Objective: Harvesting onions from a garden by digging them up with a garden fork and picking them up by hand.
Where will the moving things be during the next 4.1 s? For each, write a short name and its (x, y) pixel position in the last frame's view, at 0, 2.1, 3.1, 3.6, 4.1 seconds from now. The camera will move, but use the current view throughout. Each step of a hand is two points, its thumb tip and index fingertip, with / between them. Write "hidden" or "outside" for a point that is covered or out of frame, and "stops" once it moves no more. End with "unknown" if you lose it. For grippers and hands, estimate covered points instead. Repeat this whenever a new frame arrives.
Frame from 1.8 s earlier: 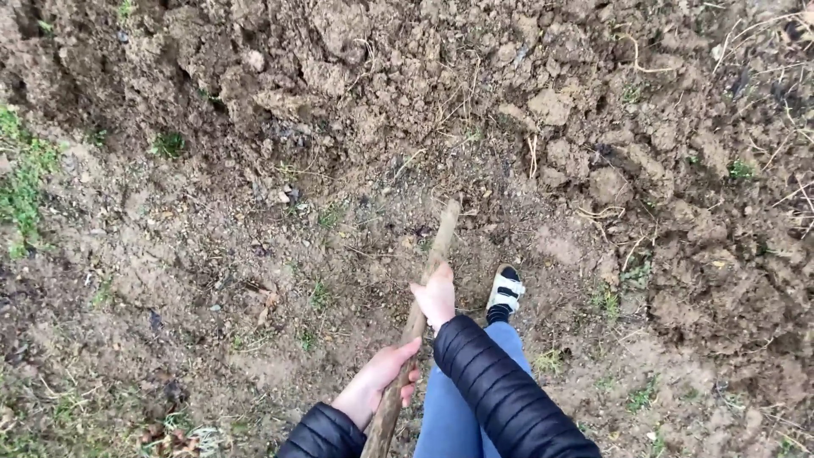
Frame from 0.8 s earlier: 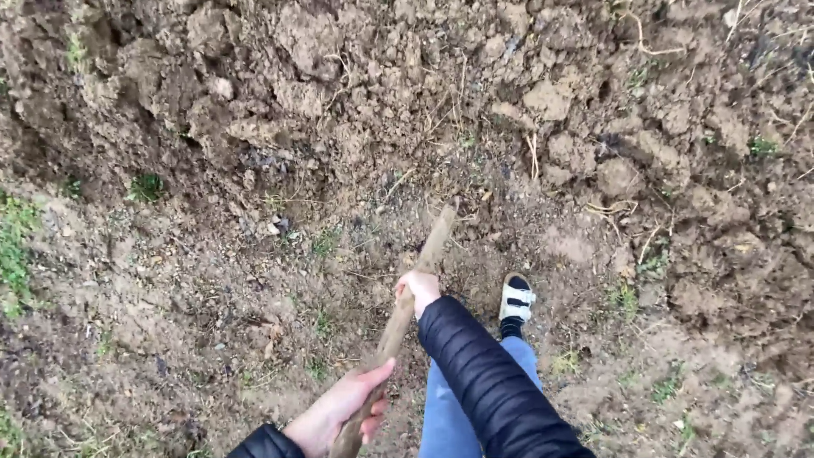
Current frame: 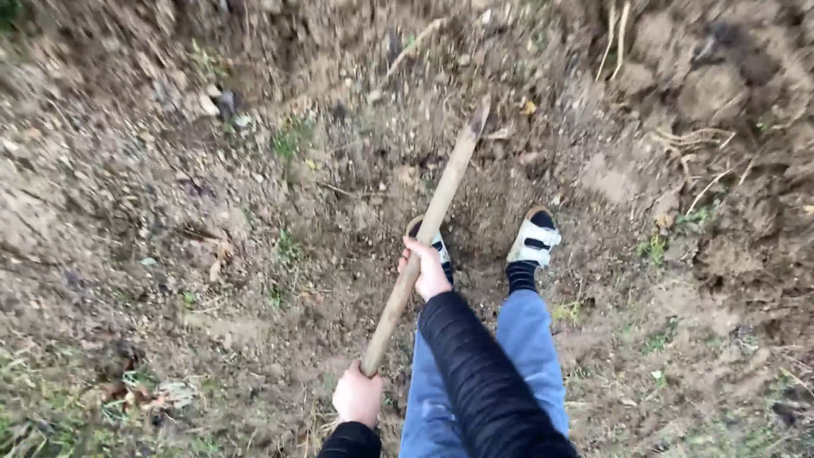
wooden-handled garden fork: (429, 229) (453, 312) (521, 231) (450, 215) (493, 226)
left hand: (375, 380)/(367, 372) outside/(339, 444) (477, 404)/(449, 367) (358, 358)/(344, 333) (392, 347)/(387, 347)
right hand: (405, 238)/(407, 240) (506, 264)/(472, 288) (541, 178)/(495, 183) (425, 218)/(435, 227) (457, 236)/(474, 243)

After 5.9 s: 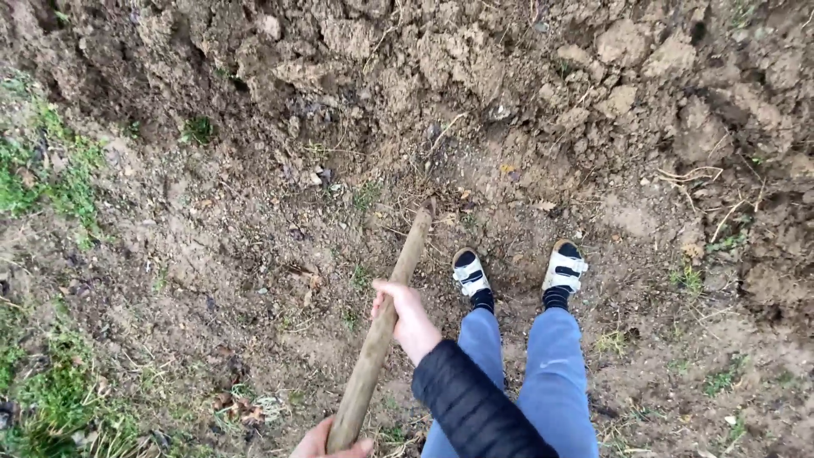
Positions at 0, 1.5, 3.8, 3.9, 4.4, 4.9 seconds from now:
wooden-handled garden fork: (388, 309) (424, 271) (426, 334) (433, 328) (466, 278) (444, 262)
right hand: (372, 282)/(380, 289) (403, 278)/(408, 287) (450, 289)/(431, 310) (454, 278)/(436, 293) (458, 234)/(471, 239) (446, 229)/(456, 235)

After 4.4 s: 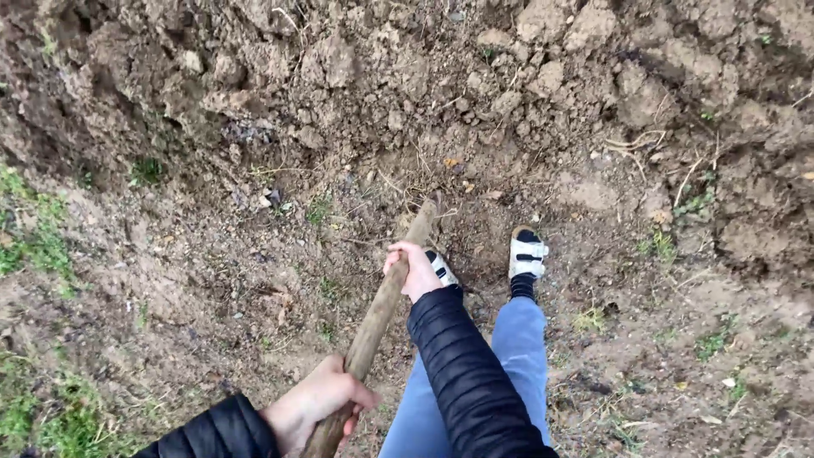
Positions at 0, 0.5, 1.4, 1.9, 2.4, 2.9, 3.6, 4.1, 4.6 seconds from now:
wooden-handled garden fork: (388, 295) (377, 277) (439, 272) (406, 257) (394, 292) (431, 339) (546, 349) (584, 326) (555, 273)
left hand: (379, 401)/(359, 383) (354, 380)/(340, 361) (401, 407)/(404, 403) (357, 422)/(366, 410) unknown
right hand: (388, 247)/(404, 249) (385, 241)/(394, 246) (417, 291)/(422, 293) (384, 287)/(411, 272) (355, 328)/(381, 311) (451, 326)/(425, 337) (548, 283)/(534, 289) (555, 267)/(564, 281) (536, 251)/(535, 249)

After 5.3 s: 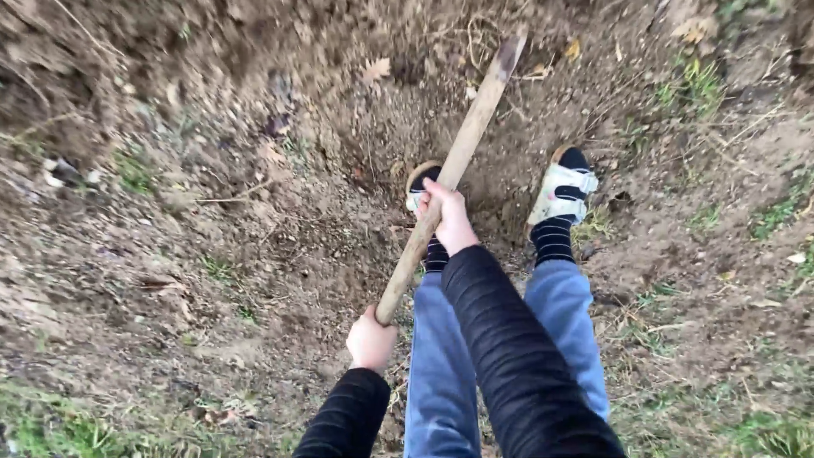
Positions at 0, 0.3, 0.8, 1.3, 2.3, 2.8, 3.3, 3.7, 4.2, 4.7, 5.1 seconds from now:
wooden-handled garden fork: (452, 172) (466, 180) (450, 175) (375, 226) (505, 409) (673, 381) (634, 292) (517, 242) (492, 179) (522, 180) (619, 173)
left hand: (389, 327)/(380, 310) (398, 335)/(391, 324) (403, 390)/(394, 372) outside outside outside outside/(667, 409) (498, 391)/(477, 331) (396, 302)/(387, 282) (400, 298)/(400, 284) (486, 395)/(483, 376)
right hand: (420, 180)/(426, 196) (433, 209)/(438, 215) (405, 224)/(444, 214) (332, 260)/(367, 238) (540, 260)/(506, 287) (618, 245)/(629, 275) (595, 186)/(603, 206) (507, 188)/(508, 201) (452, 184)/(459, 192) (479, 189)/(499, 189) (552, 196)/(610, 171)

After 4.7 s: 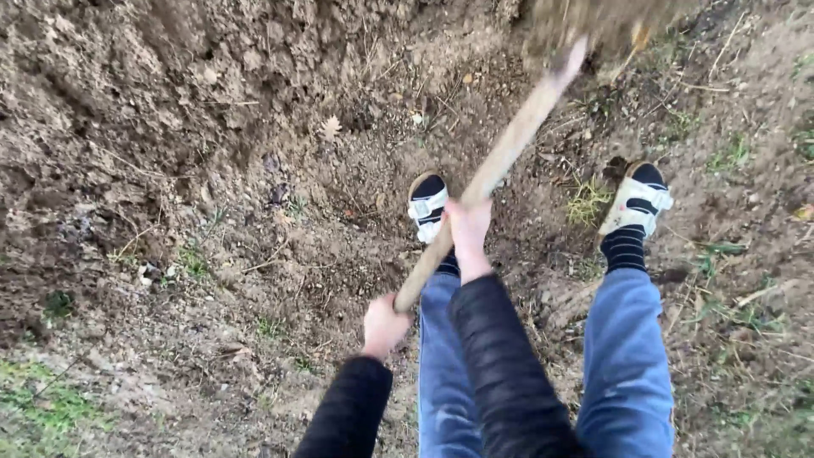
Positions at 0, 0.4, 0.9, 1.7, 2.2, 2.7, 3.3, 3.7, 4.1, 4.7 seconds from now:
wooden-handled garden fork: (486, 178) (488, 137) (571, 286) (763, 302) (704, 207) (567, 167) (541, 165) (555, 183) (595, 223) (712, 301)
left hand: (405, 314)/(406, 302) (449, 368)/(444, 352) outside/(517, 439) outside outside/(782, 310) (512, 305)/(498, 293) (461, 285)/(456, 276) (487, 331)/(479, 320) (535, 441)/(524, 411) unknown
right hand: (448, 197)/(470, 192) (456, 176)/(502, 139) (568, 247)/(543, 257) (723, 197)/(693, 218) (700, 106)/(648, 125) (531, 165)/(530, 176) (502, 181)/(509, 182) (511, 206)/(536, 202) (544, 239)/(571, 232) (666, 360)/(688, 340)

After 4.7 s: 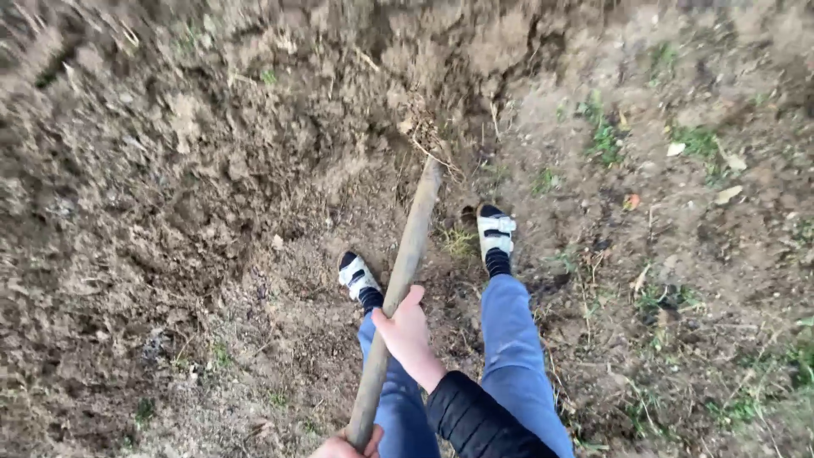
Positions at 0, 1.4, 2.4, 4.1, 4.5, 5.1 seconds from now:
wooden-handled garden fork: (403, 271) (499, 234) (494, 202) (459, 307) (461, 339) (468, 289)
right hand: (376, 306)/(403, 296) (503, 185)/(499, 197) (481, 194)/(487, 200) (453, 291)/(446, 308) (463, 293)/(458, 316) (446, 258)/(459, 271)

